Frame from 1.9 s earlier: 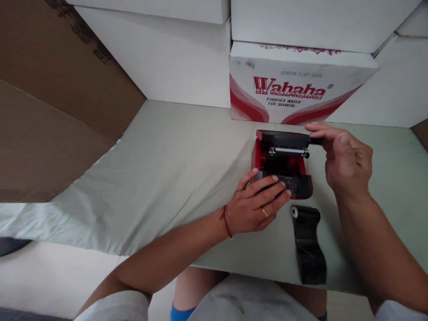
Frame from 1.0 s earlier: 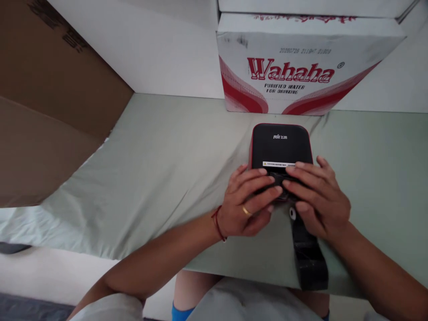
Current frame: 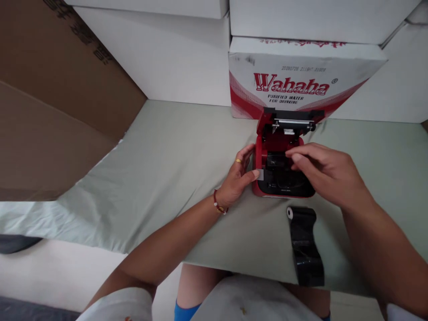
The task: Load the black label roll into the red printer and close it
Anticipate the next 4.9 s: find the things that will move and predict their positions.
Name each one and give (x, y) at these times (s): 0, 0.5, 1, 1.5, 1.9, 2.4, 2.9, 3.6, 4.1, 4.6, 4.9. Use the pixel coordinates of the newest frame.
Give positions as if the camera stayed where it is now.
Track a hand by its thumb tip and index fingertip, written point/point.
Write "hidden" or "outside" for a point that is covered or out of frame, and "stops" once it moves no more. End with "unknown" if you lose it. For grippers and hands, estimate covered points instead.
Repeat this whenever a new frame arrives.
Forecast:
black label roll with white core: (302, 215) (302, 215) (302, 215) (301, 215) (319, 233) (283, 155) (281, 155) (280, 149) (277, 161) stops
black label roll with white core: (279, 160) (285, 157) (347, 199) (358, 203) stops
left hand: (258, 171)/(255, 146) (255, 163)/(252, 153) (255, 164)/(252, 156) (255, 164)/(252, 157) (255, 164)/(252, 157) (263, 186)/(262, 159) (273, 199)/(281, 187) (275, 204)/(288, 194) (275, 209)/(292, 204) (279, 210)/(290, 208) (278, 212)/(289, 207)
right hand: (293, 157)/(282, 158) (284, 161)/(281, 151) (356, 197)/(349, 190) (296, 216)/(286, 201) (322, 234)/(305, 215) (282, 152)/(277, 145) (283, 153)/(277, 147) (284, 149)/(275, 140) (356, 114)/(351, 99) (317, 148)/(296, 134) (315, 172)/(297, 165)

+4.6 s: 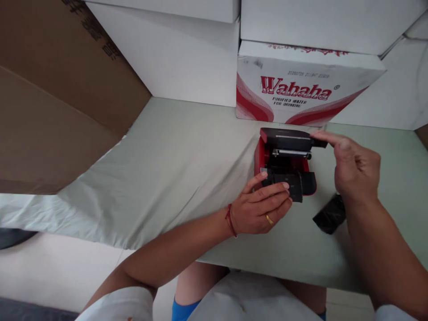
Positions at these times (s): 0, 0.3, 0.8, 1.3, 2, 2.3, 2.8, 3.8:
black label roll with white core: (280, 163) (280, 163) (280, 163) (280, 163) (280, 163) (280, 163) (280, 163) (299, 161)
left hand: (282, 208)/(293, 206) (281, 210)/(292, 206) (275, 207)/(281, 182) (259, 174)/(256, 143) (264, 173)/(261, 145) stops
right hand: (320, 149)/(300, 136) (317, 172)/(300, 165) (312, 183)/(297, 169) (303, 206)/(286, 196) (299, 203)/(288, 194) (299, 203)/(288, 195) (298, 202)/(289, 197) (303, 170)/(294, 159)

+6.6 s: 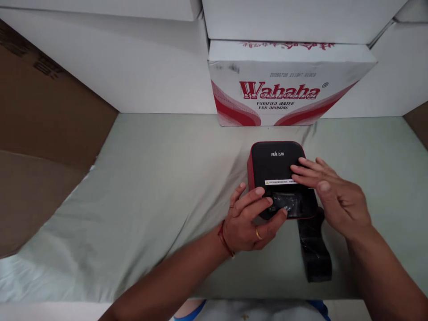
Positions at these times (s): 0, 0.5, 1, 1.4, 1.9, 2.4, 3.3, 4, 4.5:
black label roll with white core: hidden hidden hidden (275, 173) (275, 170) (277, 171) (279, 171) (286, 168) (353, 203)
left hand: (270, 220)/(286, 215) (256, 210)/(258, 190) (256, 197)/(241, 156) (256, 196)/(249, 161) (257, 197)/(250, 162) (257, 195)/(251, 163) stops
right hand: (317, 182)/(293, 177) (308, 206)/(288, 194) (307, 217)/(288, 204) (316, 203)/(296, 199) (281, 170)/(275, 170) (289, 170)/(278, 167) (284, 169)/(275, 160) (290, 174)/(278, 160) (359, 196)/(346, 198)

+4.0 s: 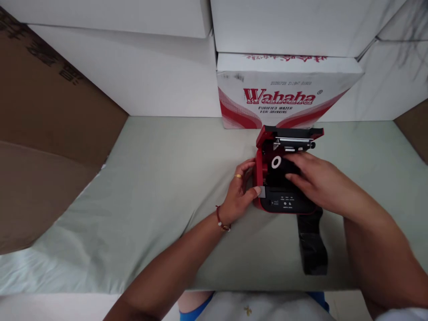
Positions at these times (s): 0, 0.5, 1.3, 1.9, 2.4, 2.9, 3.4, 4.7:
black label roll with white core: (310, 217) (310, 217) (341, 201) (280, 175) (276, 171) hidden hidden (303, 173)
black label roll with white core: (286, 166) (348, 199) (347, 197) (347, 193) stops
left hand: (260, 188)/(255, 165) (260, 189)/(255, 164) (259, 189)/(254, 164) (279, 235)/(288, 208) (276, 228)/(291, 216) (276, 222)/(287, 209) (257, 188)/(252, 160) (263, 191)/(255, 160)
right hand: (289, 172)/(278, 160) (353, 193)/(341, 195) (322, 196)/(305, 184) (278, 165)/(267, 154) (326, 141)/(311, 123) (306, 190)/(288, 176) (304, 202)/(288, 193) (303, 185)/(295, 174)

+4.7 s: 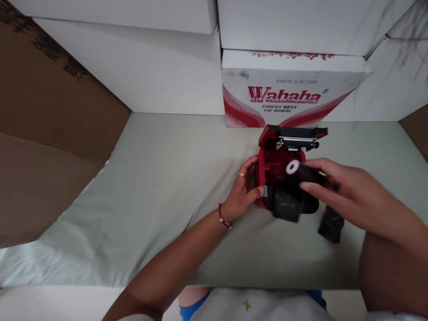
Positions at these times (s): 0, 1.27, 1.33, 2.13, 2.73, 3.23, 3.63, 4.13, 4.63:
black label roll with white core: (306, 173) (308, 221) stops
black label roll with white core: (333, 219) (333, 196) (302, 178) (279, 170) (279, 171) hidden hidden hidden (281, 170)
left hand: (265, 190)/(258, 159) (265, 190)/(258, 158) (265, 190)/(258, 158) (266, 200)/(261, 169) (279, 221)/(292, 211) (279, 220)/(292, 210) (262, 197)/(259, 171) (266, 192)/(254, 155) (265, 190)/(257, 160)
right hand: (306, 185)/(298, 174) (315, 195)/(301, 177) (304, 186)/(292, 172) (295, 201)/(282, 192) (340, 138)/(325, 120) (312, 180)/(296, 176) (308, 190)/(292, 182) (310, 216)/(298, 209) (286, 168)/(276, 163)

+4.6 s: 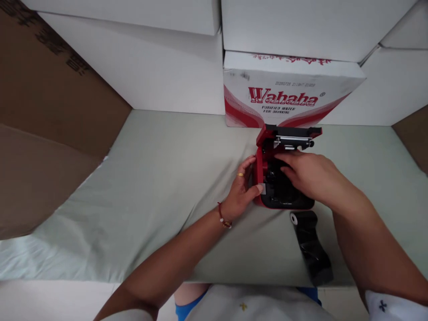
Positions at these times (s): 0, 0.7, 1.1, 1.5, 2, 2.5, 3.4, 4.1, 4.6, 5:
black label roll with white core: (304, 219) (304, 219) (304, 219) (341, 244) (282, 166) (279, 165) (275, 169) stops
black label roll with white core: (279, 169) (353, 185) (341, 212) stops
left hand: (263, 188)/(256, 159) (264, 187)/(257, 159) (264, 187)/(256, 158) (262, 186)/(256, 160) (284, 232)/(291, 210) (283, 218)/(295, 214) (280, 216)/(294, 221) (279, 215)/(294, 218) (259, 185)/(250, 155) (259, 184)/(251, 154)
right hand: (284, 168)/(274, 163) (345, 196)/(337, 180) (316, 212)/(306, 202) (341, 244)/(319, 226) (284, 164)/(277, 156) (281, 161)/(273, 156) (323, 137)/(311, 126) (304, 185)/(290, 177) (299, 211)/(287, 204) (291, 163)/(281, 163)

